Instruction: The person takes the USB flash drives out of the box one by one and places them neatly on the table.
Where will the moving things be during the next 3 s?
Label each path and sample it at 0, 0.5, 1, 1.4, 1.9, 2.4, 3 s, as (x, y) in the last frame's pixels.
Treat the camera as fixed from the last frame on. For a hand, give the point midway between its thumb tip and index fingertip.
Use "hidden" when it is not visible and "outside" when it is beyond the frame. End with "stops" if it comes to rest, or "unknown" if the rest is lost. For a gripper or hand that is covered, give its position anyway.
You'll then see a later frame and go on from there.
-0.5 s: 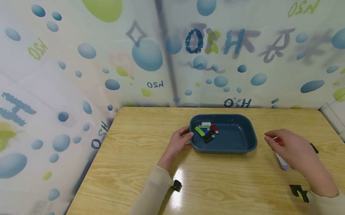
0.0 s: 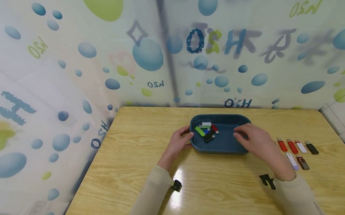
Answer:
black USB drive: (210, 139) (210, 139) (208, 140) (216, 139) (218, 138) (217, 139) (223, 134)
right hand: (231, 135) (211, 138) (207, 140) (208, 142) (214, 143) (218, 144) (220, 138)

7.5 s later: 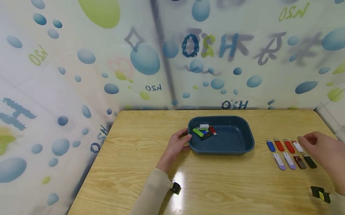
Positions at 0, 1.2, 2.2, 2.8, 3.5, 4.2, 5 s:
green USB drive: (198, 133) (198, 133) (195, 130) (195, 130) (199, 129) (211, 127) (227, 128)

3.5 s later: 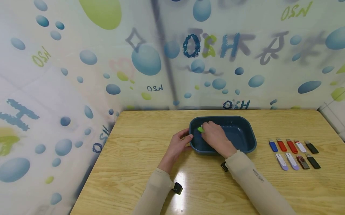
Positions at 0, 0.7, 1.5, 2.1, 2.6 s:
green USB drive: (201, 130) (212, 127) (229, 128) (244, 128) (260, 129)
right hand: (201, 132) (210, 129) (226, 129) (241, 130) (257, 131)

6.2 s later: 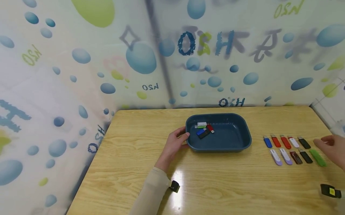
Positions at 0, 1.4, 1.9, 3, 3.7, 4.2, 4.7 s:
black capped USB drive: (204, 134) (204, 134) (204, 135) hidden hidden (219, 129) (236, 128)
right hand: (318, 139) (207, 130) (201, 135) (204, 134) (206, 132) (215, 130) (230, 129)

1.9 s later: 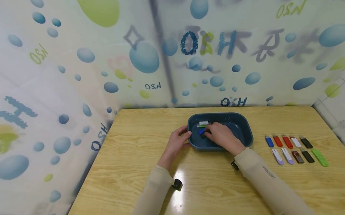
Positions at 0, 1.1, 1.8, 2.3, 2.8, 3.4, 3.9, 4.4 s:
black capped USB drive: (205, 134) hidden hidden (221, 128) (238, 128) (255, 124) (262, 121) (261, 121)
right hand: (203, 134) (206, 133) (207, 131) (217, 129) (232, 128) (251, 125) (259, 122) (259, 125)

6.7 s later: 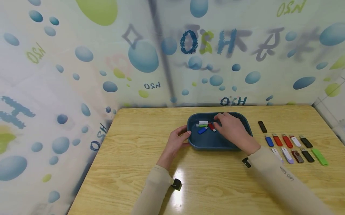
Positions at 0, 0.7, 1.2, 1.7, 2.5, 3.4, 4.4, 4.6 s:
blue USB drive: (202, 130) (200, 131) hidden hidden (205, 131) (221, 124) (253, 115) (259, 114)
right hand: (212, 123) (199, 130) (200, 133) (203, 132) (205, 134) (216, 126) (248, 118) (255, 117)

